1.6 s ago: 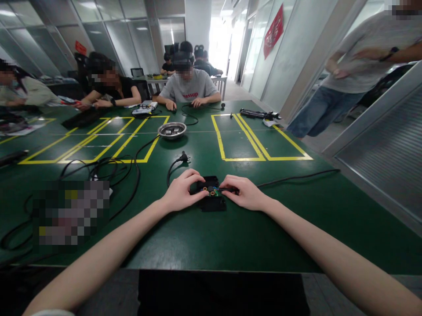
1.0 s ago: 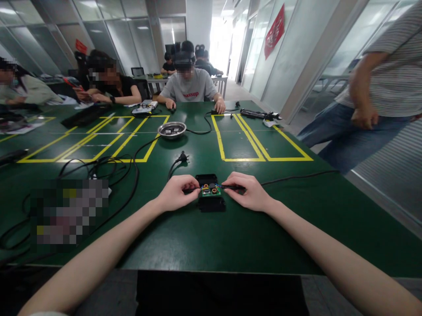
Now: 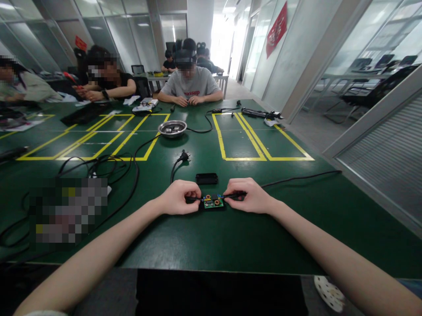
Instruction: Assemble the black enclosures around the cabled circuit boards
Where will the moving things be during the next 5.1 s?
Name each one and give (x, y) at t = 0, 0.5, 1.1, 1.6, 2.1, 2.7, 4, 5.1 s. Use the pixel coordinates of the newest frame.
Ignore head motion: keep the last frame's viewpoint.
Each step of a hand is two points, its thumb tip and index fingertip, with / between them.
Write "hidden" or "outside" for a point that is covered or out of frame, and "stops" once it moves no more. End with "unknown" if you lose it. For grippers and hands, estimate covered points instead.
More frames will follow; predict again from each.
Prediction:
black enclosure cover: (207, 178) (207, 178) (207, 178) (207, 178) (207, 178) (210, 184) (211, 191) (213, 196)
left hand: (198, 203)/(197, 204) (199, 206)/(199, 207) (201, 195)/(194, 202) (201, 195)/(198, 199) (199, 193)/(196, 190) (201, 189)/(202, 179) (197, 190)/(202, 190) (205, 201)/(204, 197)
right hand: (225, 199)/(225, 202) (226, 202)/(228, 206) (222, 193)/(227, 200) (222, 191)/(224, 194) (221, 190)/(218, 182) (220, 188)/(219, 179) (221, 194)/(216, 189) (218, 201)/(208, 193)

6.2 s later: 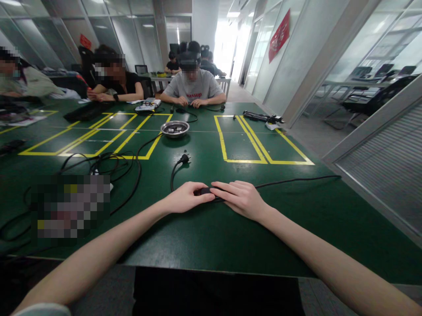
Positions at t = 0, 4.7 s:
left hand: (217, 197)/(212, 200) (207, 199)/(209, 200)
right hand: (220, 197)/(208, 192) (276, 165)/(282, 161)

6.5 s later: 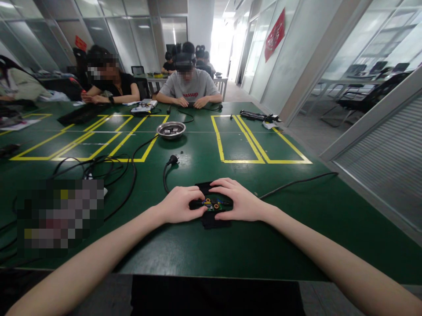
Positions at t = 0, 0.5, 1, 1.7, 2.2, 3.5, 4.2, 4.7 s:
circuit board with black power cable: (212, 205) (210, 197) (210, 197) (209, 196) (209, 194) (211, 203) (211, 203) (210, 199)
black enclosure base: (216, 221) (216, 221) (216, 221) (216, 221) (216, 221) (216, 221) (213, 208) (211, 205)
left hand: (204, 209)/(203, 205) (200, 198)/(199, 198) (201, 198)/(199, 198) (200, 197)/(198, 197) (199, 195)/(198, 196) (197, 204)/(198, 207) (198, 203)/(194, 210) (196, 198)/(194, 204)
right hand: (215, 221)/(206, 194) (212, 207)/(209, 194) (212, 205)/(210, 193) (212, 201)/(209, 192) (224, 194)/(227, 198) (223, 197)/(227, 204) (222, 199)/(227, 206) (222, 194)/(224, 200)

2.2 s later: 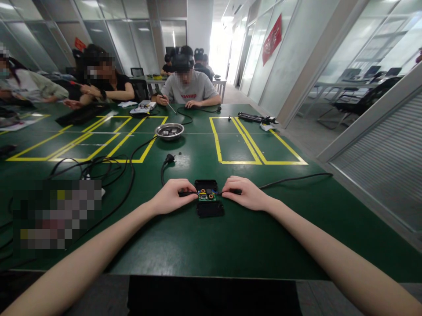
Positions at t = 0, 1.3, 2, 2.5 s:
circuit board with black power cable: (207, 195) (209, 204) (209, 204) (208, 199)
left hand: (197, 196)/(196, 196) (195, 205)/(195, 208) (196, 204)/(192, 211) (194, 199)/(192, 205)

